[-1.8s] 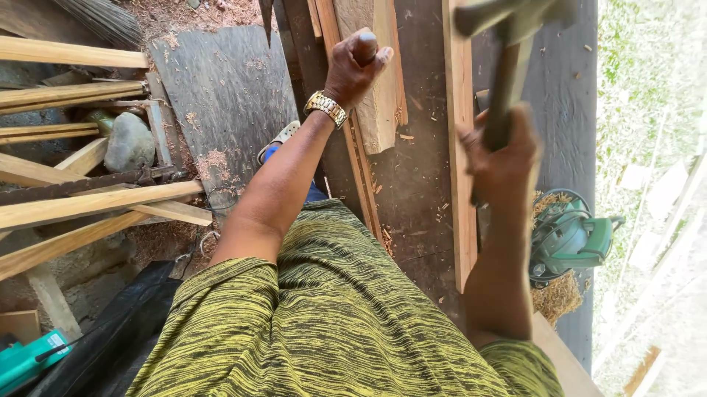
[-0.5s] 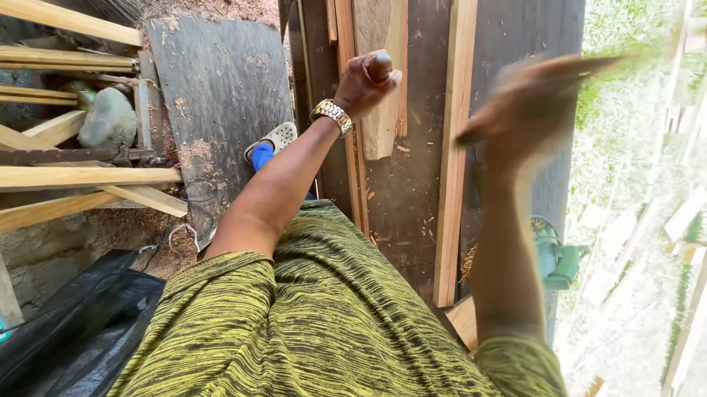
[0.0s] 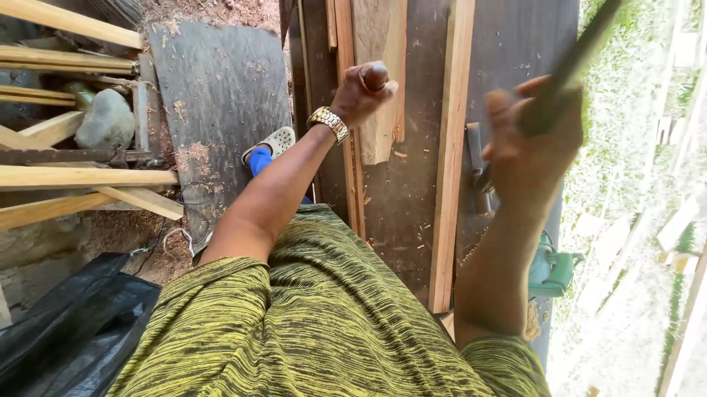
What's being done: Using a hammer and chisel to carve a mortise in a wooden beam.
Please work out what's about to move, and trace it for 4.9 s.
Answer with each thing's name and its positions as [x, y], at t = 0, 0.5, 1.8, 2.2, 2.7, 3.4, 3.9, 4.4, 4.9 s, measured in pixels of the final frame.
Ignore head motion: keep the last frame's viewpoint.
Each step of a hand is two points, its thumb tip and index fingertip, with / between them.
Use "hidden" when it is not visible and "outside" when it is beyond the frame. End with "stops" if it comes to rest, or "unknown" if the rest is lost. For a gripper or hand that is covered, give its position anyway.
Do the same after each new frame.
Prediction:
metal claw hammer: [574, 64] [424, 111] [426, 171] [427, 169] [432, 166] [638, 77] [431, 63] [688, 125] [442, 51]
chisel with red-brown handle: [373, 79] [368, 127] [337, 45] [338, 48] [356, 51] [371, 56] [379, 58] stops
left hand: [393, 80]/[381, 87] [384, 131]/[373, 136] [364, 38]/[353, 50] [366, 40]/[356, 51] [382, 47]/[372, 56] [395, 53]/[385, 61] [400, 58]/[388, 62] [406, 56]/[392, 64] [400, 60]/[389, 69]
right hand: [486, 95]/[516, 93] [408, 157]/[421, 148] [403, 199]/[416, 202] [403, 198]/[417, 201] [407, 194]/[421, 197] [539, 103]/[569, 101] [439, 111]/[450, 102] [626, 101]/[638, 89] [441, 121]/[460, 105]

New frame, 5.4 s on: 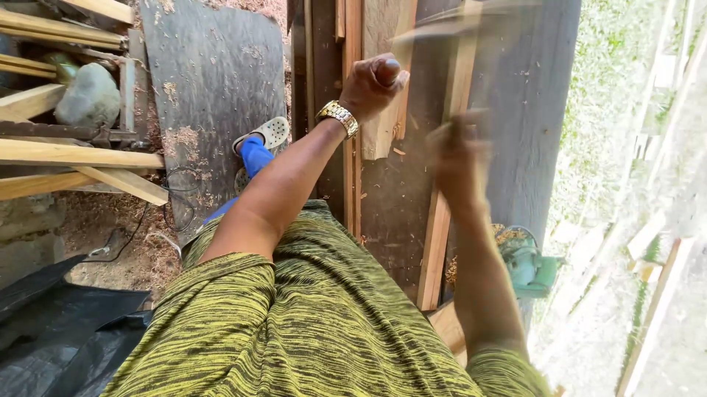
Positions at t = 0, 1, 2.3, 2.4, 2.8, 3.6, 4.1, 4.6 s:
metal claw hammer: [464, 72] [431, 144] [433, 201] [430, 202] [431, 201] [647, 109] [483, 79] [576, 104]
chisel with red-brown handle: [384, 73] [367, 122] [347, 55] [347, 53] [348, 56] [377, 68] [376, 66] [379, 76]
left hand: [404, 72]/[393, 77] [390, 142]/[379, 141] [375, 51]/[362, 61] [374, 50]/[362, 61] [374, 53]/[365, 62] [400, 70]/[382, 76] [399, 66]/[384, 66] [400, 73]/[387, 74]
right hand: [431, 143]/[444, 124] [406, 178]/[422, 175] [399, 218]/[408, 220] [397, 220]/[406, 221] [398, 220]/[407, 221] [544, 106]/[565, 105] [464, 130]/[494, 120] [454, 135]/[465, 127]

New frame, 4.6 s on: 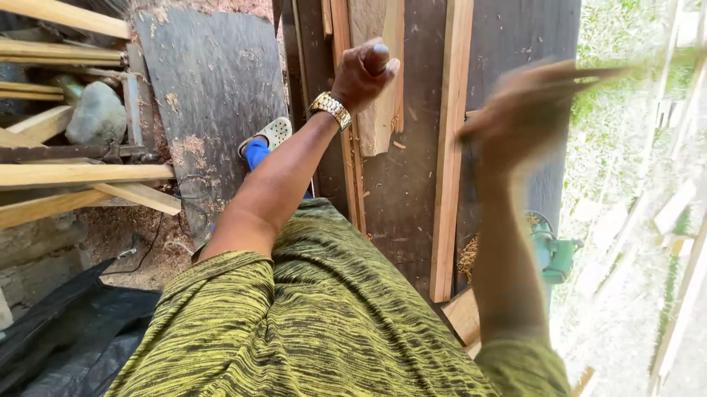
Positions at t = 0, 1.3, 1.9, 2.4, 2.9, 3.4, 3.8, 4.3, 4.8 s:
metal claw hammer: [585, 75] [473, 67] [418, 163] [406, 208] [407, 210] [418, 203] stops
chisel with red-brown handle: [374, 62] [364, 61] [363, 98] stops
left hand: [396, 57]/[383, 59] [388, 64]/[368, 72] [371, 108]/[367, 87] outside outside [250, 308]/[341, 250] [319, 272]/[372, 237] [351, 250]/[389, 225] [421, 197]/[434, 162]
right hand: [456, 118]/[468, 108] [435, 120]/[457, 120] [394, 195]/[408, 196] [389, 227]/[399, 230] [398, 225]/[407, 232] [403, 218]/[410, 227] stops

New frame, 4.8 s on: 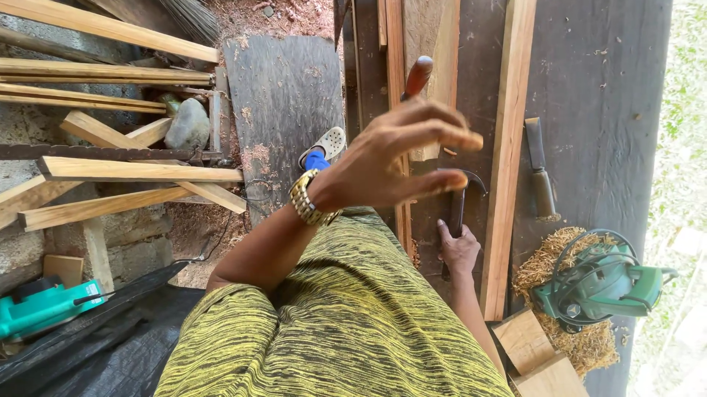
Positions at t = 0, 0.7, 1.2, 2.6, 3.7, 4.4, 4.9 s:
metal claw hammer: [457, 207] [451, 206] [447, 208] [448, 214] [469, 207] [654, 78] [482, 73]
chisel with red-brown handle: [416, 81] [416, 81] [403, 162] [409, 51] [426, 53] [435, 57] [435, 56]
left hand: [459, 186]/[477, 152] [449, 69]/[445, 35] [418, 187]/[411, 186] [434, 48]/[422, 59] [452, 54]/[439, 60] [460, 60]/[441, 66] [456, 59]/[443, 63]
right hand: [440, 221]/[447, 232] [434, 222]/[441, 233] [431, 223]/[438, 235] [431, 228]/[438, 241] [445, 229]/[457, 230] [566, 131]/[622, 115] [488, 123]/[513, 91]

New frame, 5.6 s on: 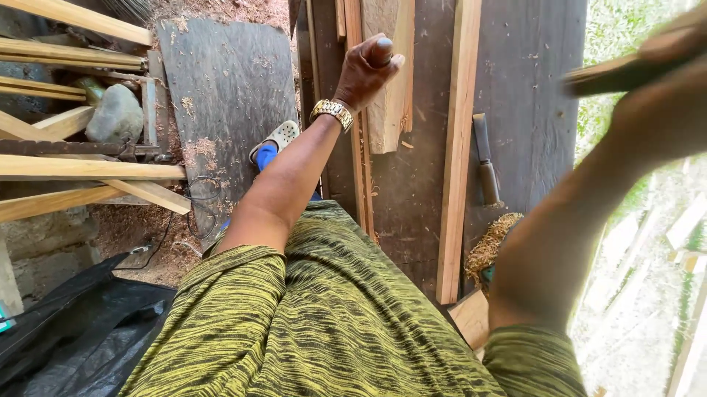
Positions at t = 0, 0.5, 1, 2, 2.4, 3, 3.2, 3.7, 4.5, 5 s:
metal claw hammer: [646, 68] [498, 59] [404, 84] [453, 158] [454, 171] [448, 151] [480, 115] [651, 86] [638, 80] [412, 72]
chisel with red-brown handle: [378, 54] [373, 60] [373, 70] [349, 45] [338, 45] [350, 49] [361, 50] [359, 53] [363, 64] [357, 63]
left hand: [401, 55]/[386, 61] [398, 68]/[386, 73] [395, 72]/[386, 76] [375, 43]/[366, 52] [366, 35]/[355, 48] [376, 43]/[366, 52] [387, 49]/[372, 58] [384, 48]/[369, 56] [386, 67]/[372, 74] [380, 68]/[373, 71]
right hand: [483, 96]/[499, 79] [473, 103]/[522, 44] [416, 130]/[434, 84] [420, 189]/[437, 185] [418, 193]/[434, 191] [415, 186]/[434, 180] [443, 160]/[472, 147] [467, 92]/[499, 60] [531, 70]/[554, 54] [414, 125]/[435, 113]

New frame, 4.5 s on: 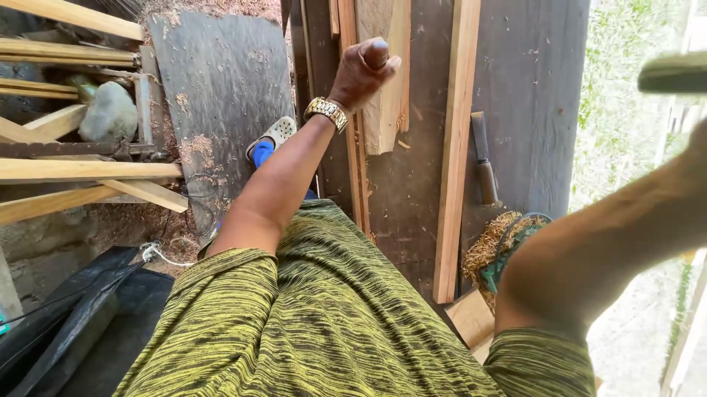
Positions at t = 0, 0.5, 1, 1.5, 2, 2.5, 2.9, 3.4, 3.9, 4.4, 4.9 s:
metal claw hammer: [679, 74] [428, 66] [402, 80] [455, 140] [437, 206] [414, 220] [414, 218] [421, 206] [433, 206] [440, 207] [440, 204]
chisel with red-brown handle: [374, 56] [369, 55] [367, 60] [332, 33] [316, 111] [337, 216] [295, 129] [231, 216] [231, 198] [309, 220] [370, 272]
left hand: [399, 58]/[384, 66] [393, 59]/[386, 62] [389, 63]/[377, 70] [352, 27]/[349, 46] [339, 119]/[322, 125] [341, 216]/[364, 194] [303, 135]/[280, 87] [245, 222]/[236, 215] [245, 207]/[234, 204] [316, 227]/[315, 216] [373, 280]/[370, 268]
right hand: [558, 64]/[585, 46] [429, 121]/[451, 109] [414, 126]/[429, 116] [425, 179]/[442, 185] [412, 231]/[422, 238] [402, 234]/[408, 245] [405, 232]/[410, 241] [413, 224]/[424, 233] [424, 220]/[433, 230] [429, 223]/[438, 233] [430, 220]/[436, 228]

